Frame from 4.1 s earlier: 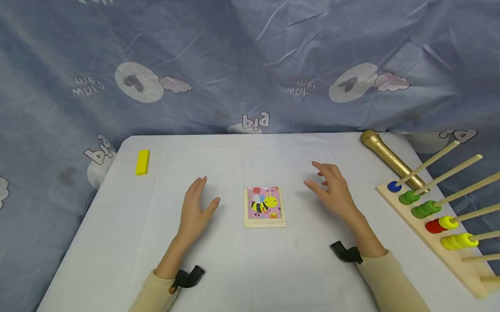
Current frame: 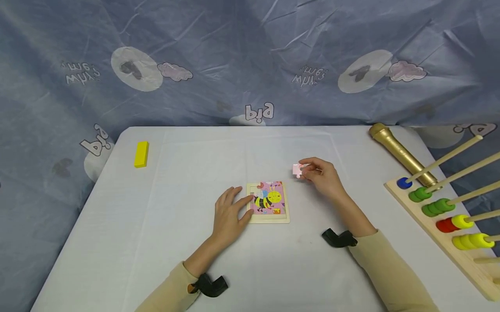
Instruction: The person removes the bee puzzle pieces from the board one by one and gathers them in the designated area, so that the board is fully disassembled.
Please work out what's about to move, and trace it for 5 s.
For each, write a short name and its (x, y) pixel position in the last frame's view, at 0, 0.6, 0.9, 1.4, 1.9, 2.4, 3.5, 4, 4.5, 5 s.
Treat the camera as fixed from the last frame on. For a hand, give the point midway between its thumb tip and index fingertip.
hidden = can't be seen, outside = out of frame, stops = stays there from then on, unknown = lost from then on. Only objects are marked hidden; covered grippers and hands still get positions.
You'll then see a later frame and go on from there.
pink edge puzzle piece with wing tip: (266, 186) (266, 186) (266, 186) (266, 186) (266, 186) (266, 186) (265, 185) (265, 185) (264, 185) (275, 175)
right hand: (307, 169) (308, 173) (308, 172) (310, 169) (283, 177) (273, 181) (274, 186) (274, 185) (275, 182) (288, 171)

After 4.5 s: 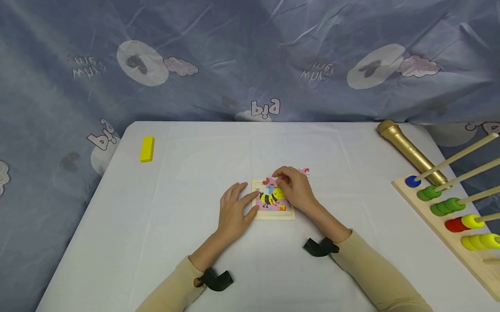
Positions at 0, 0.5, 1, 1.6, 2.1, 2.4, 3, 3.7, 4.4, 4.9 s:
pink edge puzzle piece with wing tip: (270, 182) (282, 172) (321, 168) (318, 171) stops
right hand: (281, 179) (295, 168) (331, 163) (330, 168) (329, 168) (330, 167) (321, 167) (293, 177) (290, 182) (290, 184)

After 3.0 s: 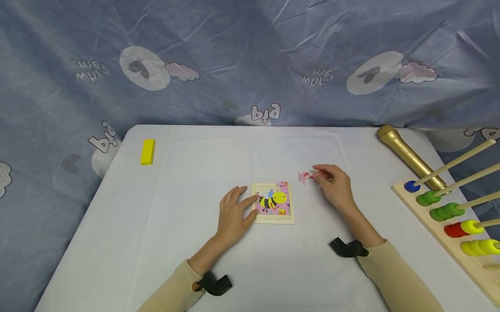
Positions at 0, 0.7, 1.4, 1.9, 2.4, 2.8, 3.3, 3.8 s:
pink corner puzzle piece with yellow tab: (282, 186) (282, 186) (283, 187) (283, 186) (283, 187) (284, 186) (309, 175) (336, 174)
right hand: (321, 171) (293, 181) (289, 186) (289, 188) (290, 188) (291, 185) (319, 172) (345, 172)

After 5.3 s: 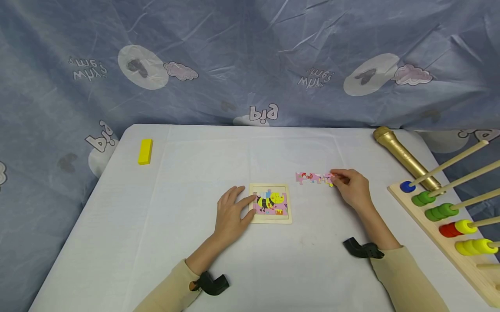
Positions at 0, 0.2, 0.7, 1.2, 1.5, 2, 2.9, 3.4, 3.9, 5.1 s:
right hand: (339, 175) (338, 176) (341, 173) (327, 172) (296, 176) (271, 186) (267, 194) stops

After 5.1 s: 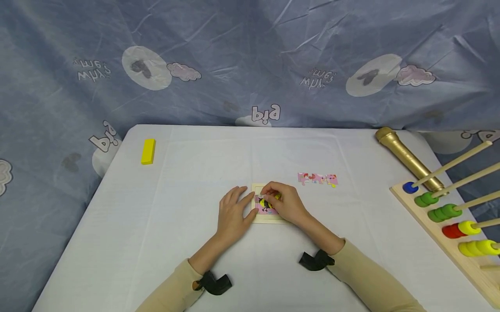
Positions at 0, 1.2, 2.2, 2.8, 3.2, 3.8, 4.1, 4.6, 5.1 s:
puzzle piece with bee tail: (262, 199) (262, 199) (265, 195) (308, 180) (312, 183) (306, 189) stops
right hand: (269, 196) (270, 197) (276, 189) (317, 176) (322, 178) (316, 184) stops

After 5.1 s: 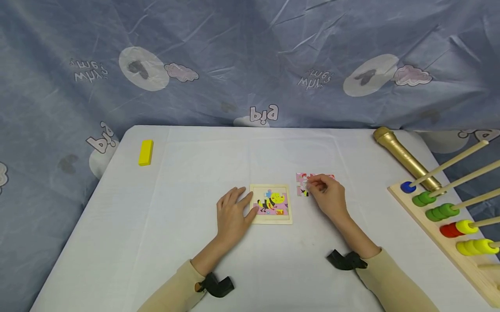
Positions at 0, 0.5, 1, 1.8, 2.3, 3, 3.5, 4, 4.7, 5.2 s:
puzzle piece with bee stripes and blue wing: (270, 198) (270, 198) (270, 198) (270, 198) (270, 197) (270, 197) (270, 194) (278, 184) (311, 181) (322, 184)
right hand: (314, 183) (296, 186) (275, 194) (275, 197) (274, 197) (275, 197) (276, 192) (286, 183) (319, 179) (331, 183)

